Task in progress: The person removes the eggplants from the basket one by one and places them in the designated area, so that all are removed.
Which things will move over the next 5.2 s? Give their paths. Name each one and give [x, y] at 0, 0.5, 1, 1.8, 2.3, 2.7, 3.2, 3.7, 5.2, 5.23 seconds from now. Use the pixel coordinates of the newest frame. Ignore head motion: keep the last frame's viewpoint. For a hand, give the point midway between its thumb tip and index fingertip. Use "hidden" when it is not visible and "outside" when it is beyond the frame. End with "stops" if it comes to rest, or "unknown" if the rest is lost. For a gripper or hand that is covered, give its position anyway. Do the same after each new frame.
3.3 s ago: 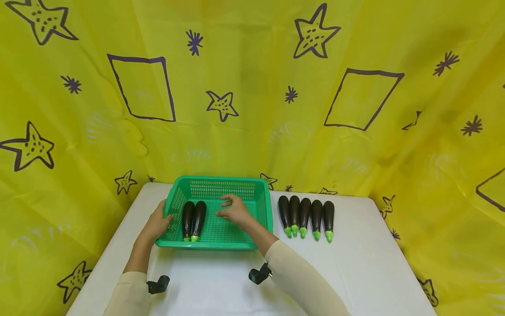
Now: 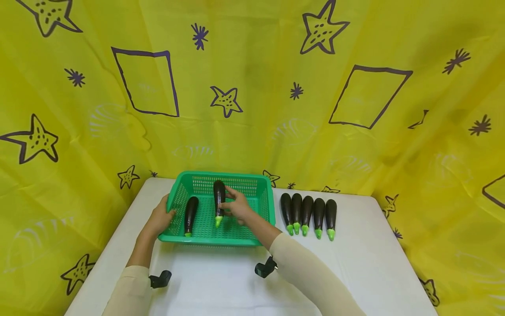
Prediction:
dark purple eggplant with green stem: [219, 202] [230, 196] [241, 196] [270, 201] [291, 210] [311, 218] [331, 220] [343, 221] stops
right hand: [225, 196] [236, 191] [247, 190] [278, 195] [300, 204] [320, 213] [340, 218] [352, 218] stops

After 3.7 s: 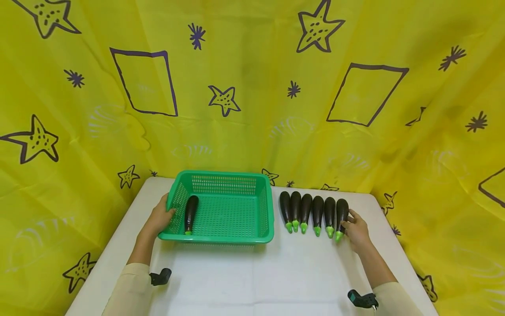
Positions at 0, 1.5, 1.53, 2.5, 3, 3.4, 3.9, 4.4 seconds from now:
right hand: [351, 216] [350, 216] [350, 216] [332, 204] [309, 204] [292, 205] [266, 204] [242, 205]

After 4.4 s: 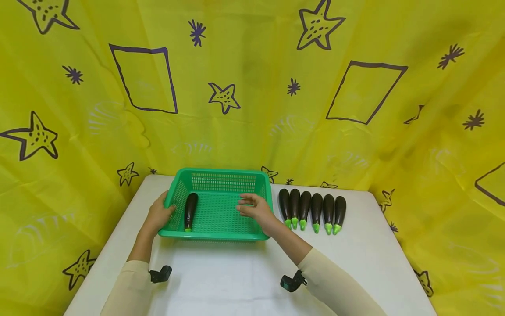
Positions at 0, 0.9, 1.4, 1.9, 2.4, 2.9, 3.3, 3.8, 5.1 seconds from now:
dark purple eggplant with green stem: [190, 211] [190, 211] [190, 211] [190, 212] [187, 210] [199, 199] [207, 191] [221, 188] [260, 191]
right hand: [242, 202] [208, 204] [201, 207] [196, 211] [189, 217] [198, 201] [208, 193] [226, 189] [267, 194]

